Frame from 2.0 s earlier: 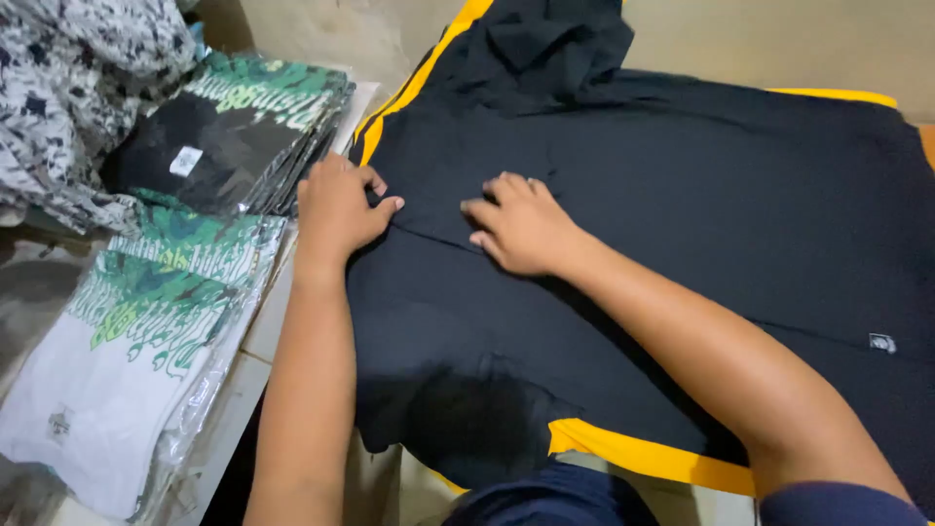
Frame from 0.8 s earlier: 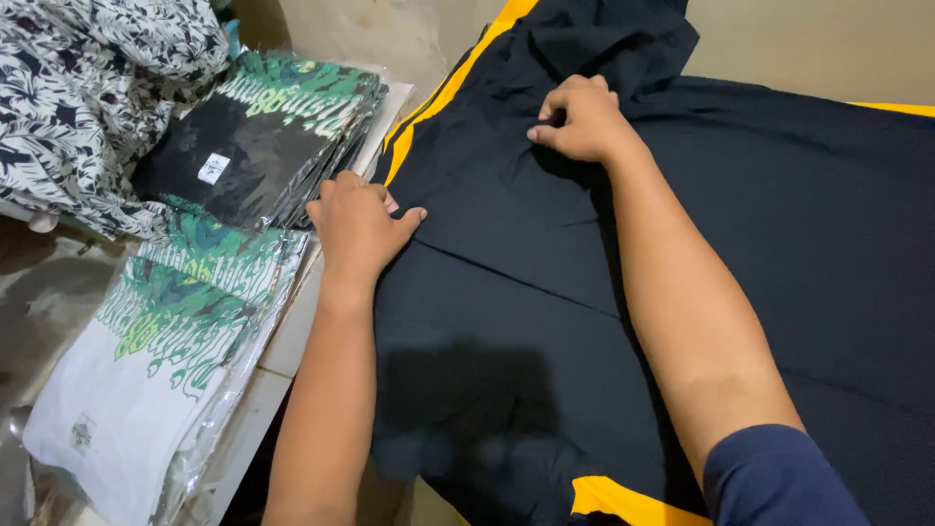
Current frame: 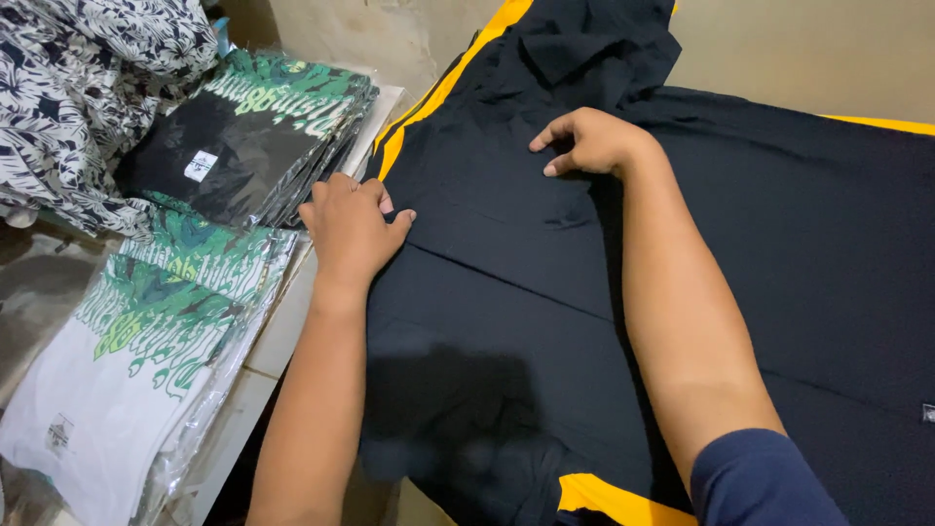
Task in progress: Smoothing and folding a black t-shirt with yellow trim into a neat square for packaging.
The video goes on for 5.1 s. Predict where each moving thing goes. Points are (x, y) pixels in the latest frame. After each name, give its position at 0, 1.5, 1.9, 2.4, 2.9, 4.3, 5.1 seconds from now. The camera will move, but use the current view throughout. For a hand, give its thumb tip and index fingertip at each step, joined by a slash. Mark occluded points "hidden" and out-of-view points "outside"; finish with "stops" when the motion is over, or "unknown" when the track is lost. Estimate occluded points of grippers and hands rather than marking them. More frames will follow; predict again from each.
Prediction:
left hand: (403, 215)/(385, 218) (526, 223)/(523, 190) (482, 217)/(464, 174) (469, 206)/(481, 145) (551, 181)/(536, 142) (587, 286)/(606, 230) (420, 251)/(418, 206)
right hand: (547, 172)/(537, 153) (483, 162)/(474, 154) (521, 196)/(524, 160) (613, 151)/(617, 144) (583, 167)/(606, 149) (563, 256)/(583, 193) (925, 410)/(934, 335)

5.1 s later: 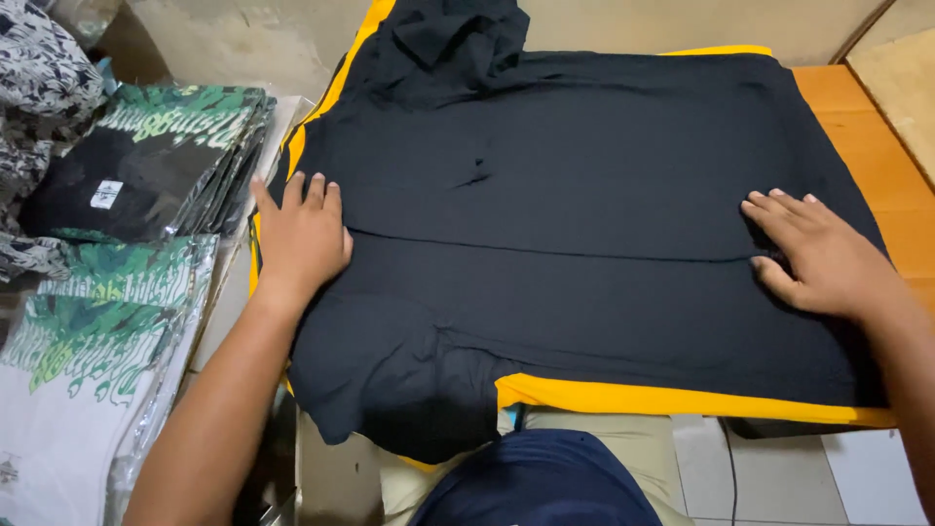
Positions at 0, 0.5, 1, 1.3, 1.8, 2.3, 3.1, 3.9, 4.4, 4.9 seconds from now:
black t-shirt: (555, 168) (541, 168) (553, 204) (556, 211) (551, 210) (565, 212) (550, 212) stops
left hand: (340, 225)/(329, 183) (319, 195)/(316, 192) (309, 267)/(304, 261) (307, 266)/(298, 271) (310, 267)/(300, 273) (406, 304)/(436, 266) (659, 271)/(651, 216) (521, 255)/(512, 192) (471, 271)/(444, 206) (508, 275)/(496, 218)
right hand: (761, 263)/(754, 203) (816, 235)/(792, 221) (847, 280)/(817, 261) (864, 293)/(825, 271) (868, 304)/(826, 288) (855, 306)/(811, 278) (778, 211)/(789, 175) (731, 250)/(749, 190) (604, 281)/(605, 213) (507, 271)/(517, 218)

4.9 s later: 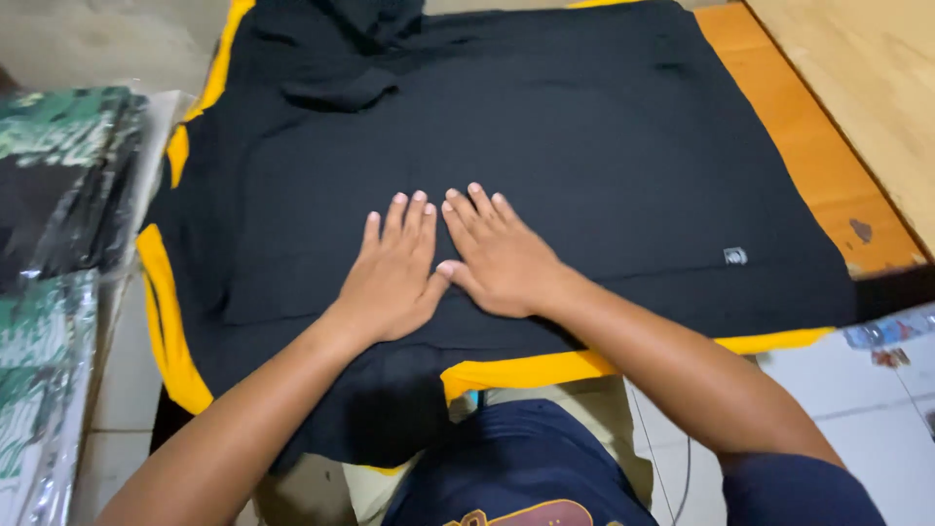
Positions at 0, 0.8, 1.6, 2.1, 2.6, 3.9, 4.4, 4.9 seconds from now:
left hand: (448, 271)/(427, 211) (455, 275)/(429, 212) (162, 303)/(123, 268) (281, 313)/(255, 290) (173, 337)/(158, 330) (230, 312)/(231, 298) (216, 322)/(237, 318) (220, 321)/(233, 317)
right hand: (446, 268)/(450, 208) (627, 216)/(648, 148) (604, 237)/(610, 196) (348, 206)/(325, 164) (338, 178)/(330, 143) (432, 264)/(420, 261) (429, 271)/(429, 277) (437, 300)/(437, 288)

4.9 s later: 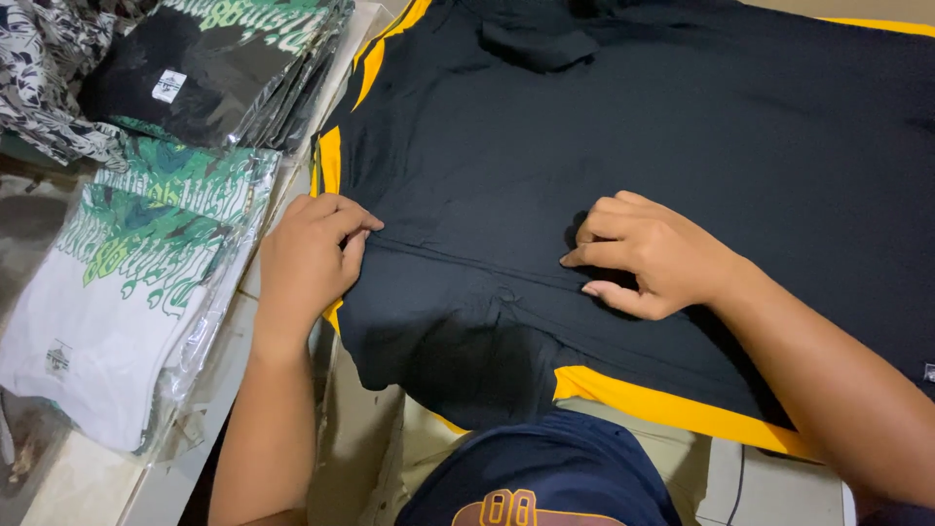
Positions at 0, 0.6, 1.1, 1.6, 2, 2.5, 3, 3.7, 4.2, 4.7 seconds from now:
black t-shirt: (650, 187) (647, 185) (647, 185) (647, 185) (658, 189) (689, 200) (686, 237) (667, 261) (660, 262) (660, 265)
left hand: (362, 228)/(373, 228) (492, 283)/(459, 222) (485, 263)/(398, 217) (521, 111)/(544, 66) (510, 45)/(521, 24) outside (467, 107)/(472, 99) (453, 157)/(466, 152) (437, 167)/(448, 159) (435, 170)/(446, 158)
right hand: (578, 281)/(578, 268) (482, 270)/(474, 211) (555, 257)/(592, 163) (654, 134)/(674, 91) (793, 131)/(811, 112) outside outside outside outside outside

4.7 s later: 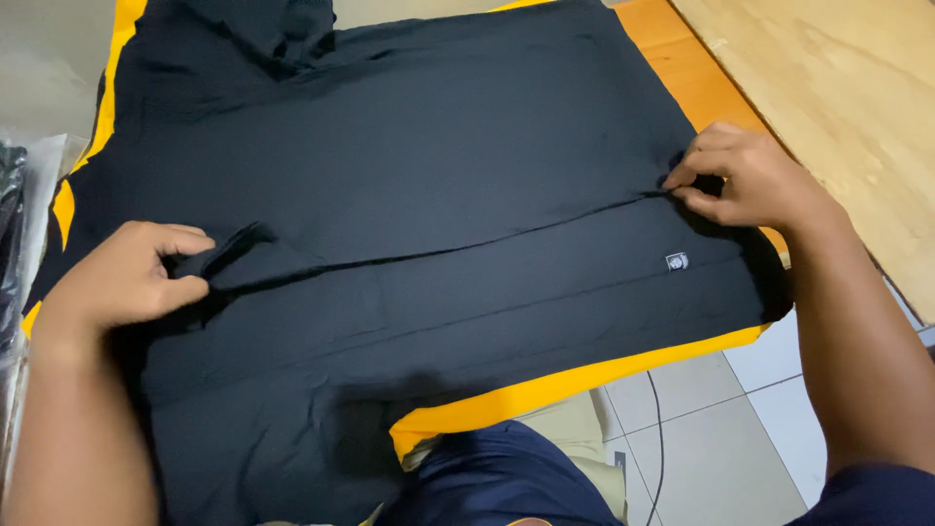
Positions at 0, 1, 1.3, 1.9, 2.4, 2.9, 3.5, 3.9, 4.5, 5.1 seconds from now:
left hand: (192, 293)/(203, 274) (492, 213)/(435, 164) (474, 216)/(407, 171) (110, 252)/(166, 229) (113, 234)/(113, 232) (119, 235)/(118, 226) (288, 215)/(271, 175) (318, 230)/(270, 212) (132, 296)/(130, 232) (140, 302)/(155, 289)
right hand: (689, 195)/(673, 183) (601, 184)/(624, 117) (607, 183)/(636, 119) (360, 269)/(343, 214) (213, 325)/(206, 325) (238, 341)/(230, 332) (327, 204)/(329, 156) (373, 256)/(378, 178) (337, 278)/(309, 226) (243, 360)/(212, 345)

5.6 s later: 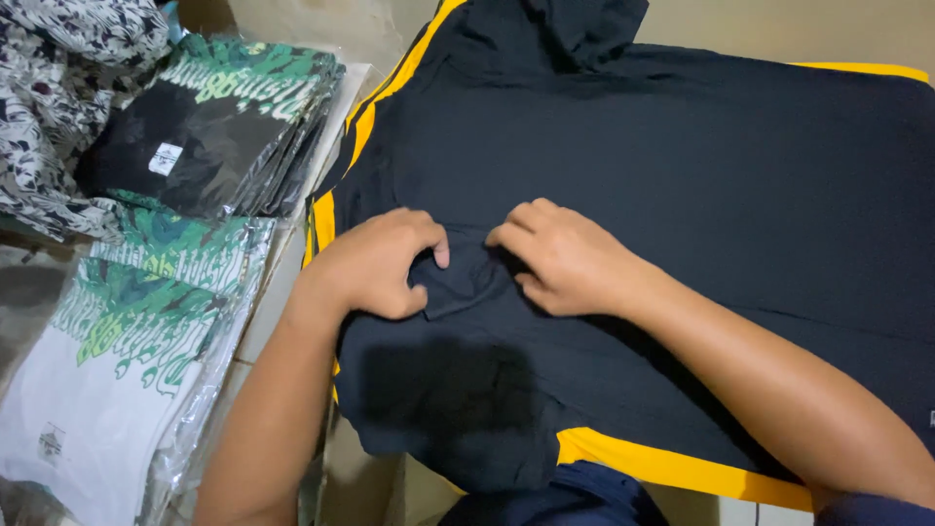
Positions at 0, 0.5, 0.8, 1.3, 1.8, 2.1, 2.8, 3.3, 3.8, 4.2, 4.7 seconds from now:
left hand: (413, 291)/(437, 266) (430, 270)/(437, 266) (428, 292)/(423, 284) (434, 278)/(437, 276) (444, 283)/(432, 269) (426, 208)/(431, 187) (419, 169)/(411, 189) (431, 178)/(424, 182) (427, 171)/(424, 163) (426, 178)/(435, 159) (581, 307)/(553, 225)
right hand: (525, 277)/(499, 239) (526, 251)/(529, 248) (538, 300)/(530, 277) (501, 327)/(502, 287) (469, 286)/(467, 290) (471, 299)/(458, 297) (554, 266)/(544, 201) (557, 280)/(555, 205) (590, 222)/(584, 195) (585, 219)/(578, 196) (588, 212)/(580, 208)

